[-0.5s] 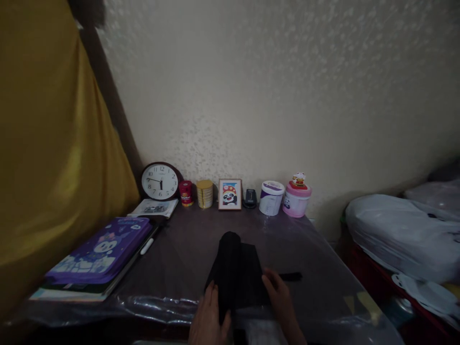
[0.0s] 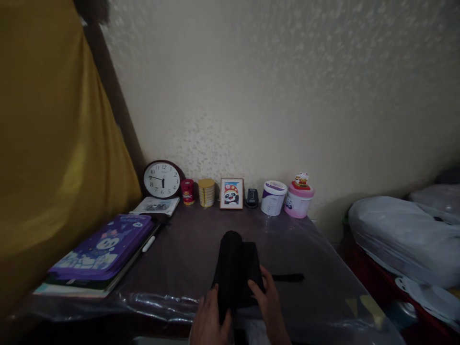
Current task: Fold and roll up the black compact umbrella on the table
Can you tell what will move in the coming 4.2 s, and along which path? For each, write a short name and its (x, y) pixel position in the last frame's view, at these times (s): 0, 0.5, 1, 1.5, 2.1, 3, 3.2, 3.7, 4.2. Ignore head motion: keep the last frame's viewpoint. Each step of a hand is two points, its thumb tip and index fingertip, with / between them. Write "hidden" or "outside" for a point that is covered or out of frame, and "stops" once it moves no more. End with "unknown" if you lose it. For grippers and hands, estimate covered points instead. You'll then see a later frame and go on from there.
left hand: (224, 308)/(218, 286) (223, 308)/(221, 279) (221, 308)/(214, 285) (221, 308)/(225, 283) (217, 312)/(226, 280) (218, 316)/(226, 278) (217, 316)/(225, 277) (216, 315)/(224, 277) (219, 312)/(223, 277)
right hand: (252, 279)/(257, 267) (225, 273)/(224, 256) (215, 277)/(210, 268) (214, 269)/(207, 275) (222, 245)/(216, 245) (250, 270)/(244, 269) (241, 272)/(235, 265) (249, 259)/(245, 252) (253, 257)/(251, 258)

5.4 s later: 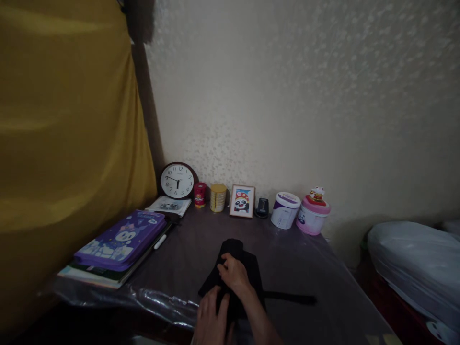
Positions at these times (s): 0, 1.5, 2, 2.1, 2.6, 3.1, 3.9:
left hand: (222, 318)/(227, 294) (223, 327)/(227, 290) (222, 328)/(227, 288) (223, 328)/(227, 288) (223, 331)/(228, 287) (223, 329)/(228, 287) (222, 326)/(219, 285)
right hand: (221, 265)/(220, 259) (249, 270)/(242, 264) (244, 297)/(237, 285) (244, 326)/(235, 321) (264, 283)/(259, 283) (252, 273)/(250, 268) (224, 266)/(223, 255)

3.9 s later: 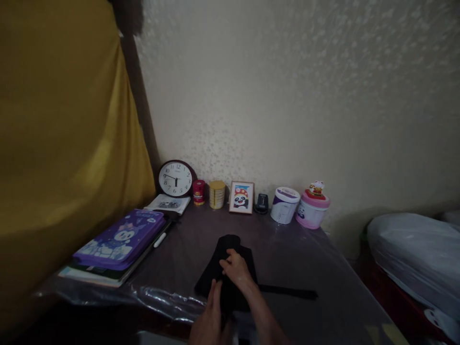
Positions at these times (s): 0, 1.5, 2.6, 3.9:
left hand: (223, 320)/(219, 280) (220, 315)/(215, 283) (222, 316)/(213, 284) (233, 258)/(238, 253)
right hand: (224, 262)/(223, 251) (264, 276)/(258, 272) (228, 265)/(232, 251) (211, 307)/(207, 285)

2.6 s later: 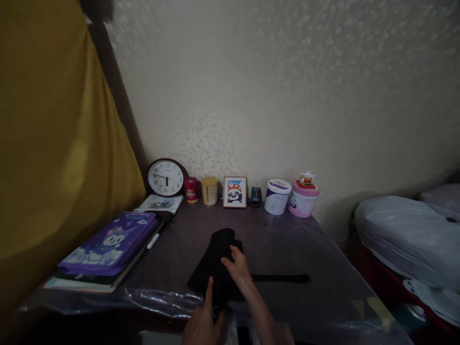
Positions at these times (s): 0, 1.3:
left hand: (220, 308)/(209, 279) (228, 252)/(234, 247)
right hand: (224, 259)/(227, 246) (208, 301)/(203, 280)

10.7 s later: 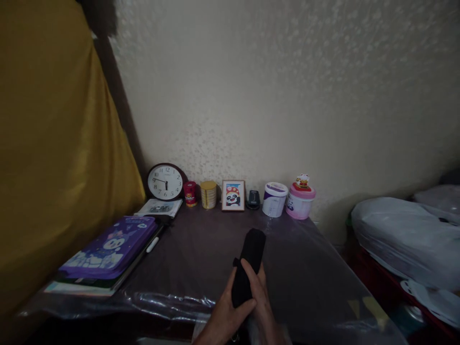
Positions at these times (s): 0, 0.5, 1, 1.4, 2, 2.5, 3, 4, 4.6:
black compact umbrella: (247, 268) (239, 270) (237, 269) (238, 271) (239, 270) (237, 272) (235, 274) stops
right hand: (246, 259)/(249, 252) (239, 263)/(236, 257) (246, 264)/(245, 267) (244, 262)/(243, 266) (237, 260)/(233, 266) (239, 262)/(231, 259) (238, 261)/(230, 258) (229, 260)/(227, 258) (267, 260)/(265, 259)

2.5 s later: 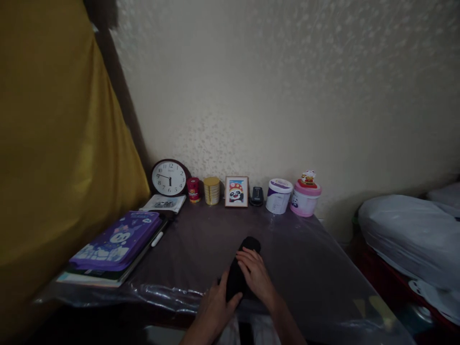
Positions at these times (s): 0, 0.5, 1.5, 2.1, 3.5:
left hand: (237, 292)/(229, 267) (232, 318)/(236, 276) (222, 303)/(227, 272) (224, 304)/(223, 270) unknown
right hand: (242, 259)/(235, 255) (242, 258)/(233, 254) (233, 257)/(230, 254) (271, 258)/(269, 257) (287, 267)/(281, 263)

